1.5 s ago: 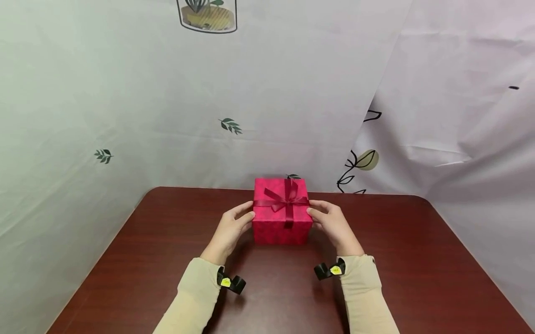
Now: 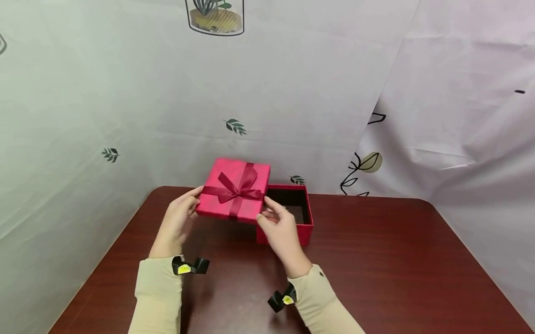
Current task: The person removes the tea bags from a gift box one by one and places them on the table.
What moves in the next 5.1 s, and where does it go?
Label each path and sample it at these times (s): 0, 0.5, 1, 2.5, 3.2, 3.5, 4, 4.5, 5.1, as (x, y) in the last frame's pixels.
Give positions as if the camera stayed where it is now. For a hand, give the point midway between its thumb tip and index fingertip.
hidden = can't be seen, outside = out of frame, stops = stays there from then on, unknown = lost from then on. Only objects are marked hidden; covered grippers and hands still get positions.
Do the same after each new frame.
red gift box lid with ribbon bow: (234, 190) (215, 198) (213, 210) stops
left hand: (193, 194) (176, 200) (179, 212) (183, 216) (191, 195) (212, 191) (250, 207) (257, 216) (256, 217)
right hand: (257, 207) (230, 215) (230, 225) (230, 224) (235, 221) (265, 209) (288, 200) (284, 205) (285, 216)

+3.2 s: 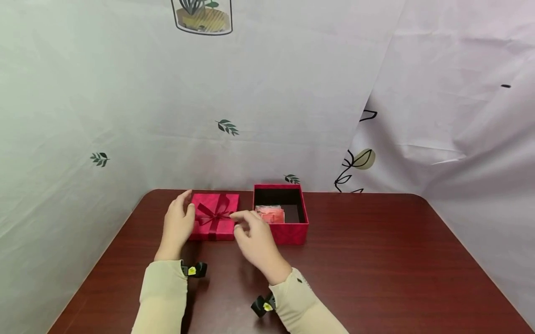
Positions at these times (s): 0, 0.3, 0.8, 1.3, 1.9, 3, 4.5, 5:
red and black tea bag: (273, 215) (273, 215) (273, 215) (273, 215) (266, 216) (268, 213) (276, 233) (274, 261)
left hand: (184, 198) (205, 193) (244, 207) (251, 217) (251, 217) unknown
right hand: (229, 223) (258, 209) (282, 200) (278, 204) (280, 216) (273, 205) (289, 219) (285, 246)

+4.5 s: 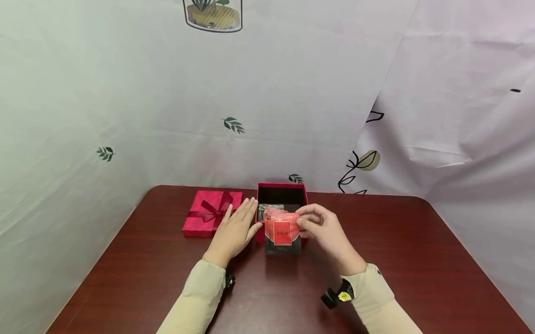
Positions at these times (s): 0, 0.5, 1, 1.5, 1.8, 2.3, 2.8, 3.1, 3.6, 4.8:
red and black tea bag: (283, 232) (279, 259) (272, 270) (266, 267) stops
right hand: (294, 218) (289, 245) (279, 257) (274, 255) (274, 255) (276, 254) (283, 231) (288, 213) (283, 201) (280, 213)

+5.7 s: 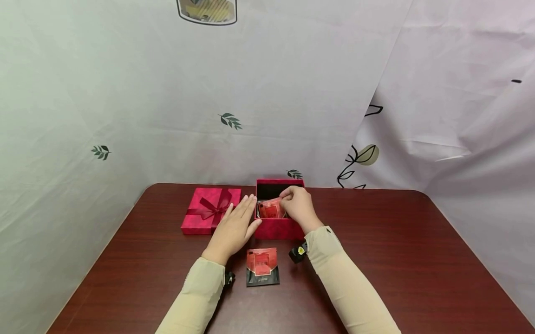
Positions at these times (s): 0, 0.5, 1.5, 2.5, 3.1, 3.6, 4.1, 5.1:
red and black tea bag: (272, 210) (272, 208) (282, 201) (295, 214) (298, 249) (296, 261) (295, 263) (294, 267)
right hand: (278, 201) (278, 198) (287, 188) (309, 201) (307, 232) (303, 245) (303, 249) (299, 244)

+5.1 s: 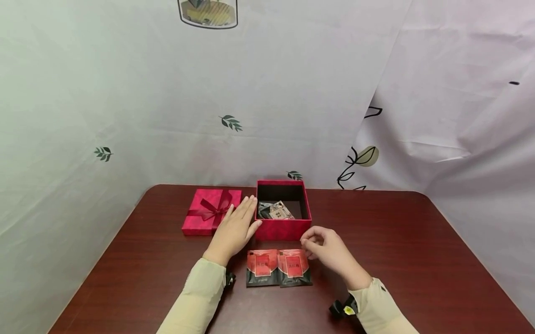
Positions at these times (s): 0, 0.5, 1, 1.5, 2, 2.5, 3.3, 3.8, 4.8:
beige patterned tea bag: (280, 212) (280, 212) (280, 212) (280, 212) (276, 211) (276, 211) (276, 210) (275, 206) (304, 199)
right hand: (299, 245) (296, 216) (284, 199) (278, 200) (282, 210) (277, 208) (273, 203) (274, 196) (309, 187)

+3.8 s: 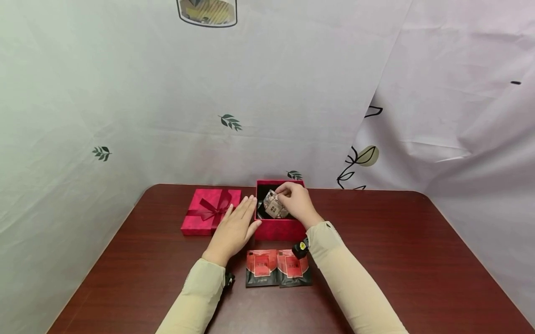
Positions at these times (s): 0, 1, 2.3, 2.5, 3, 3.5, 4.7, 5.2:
beige patterned tea bag: (275, 206) (304, 199) (327, 253) (328, 257) (326, 261) (323, 264) stops
right hand: (274, 195) (309, 187) (320, 238) (320, 242) (317, 246) (316, 248) (310, 211) (293, 197)

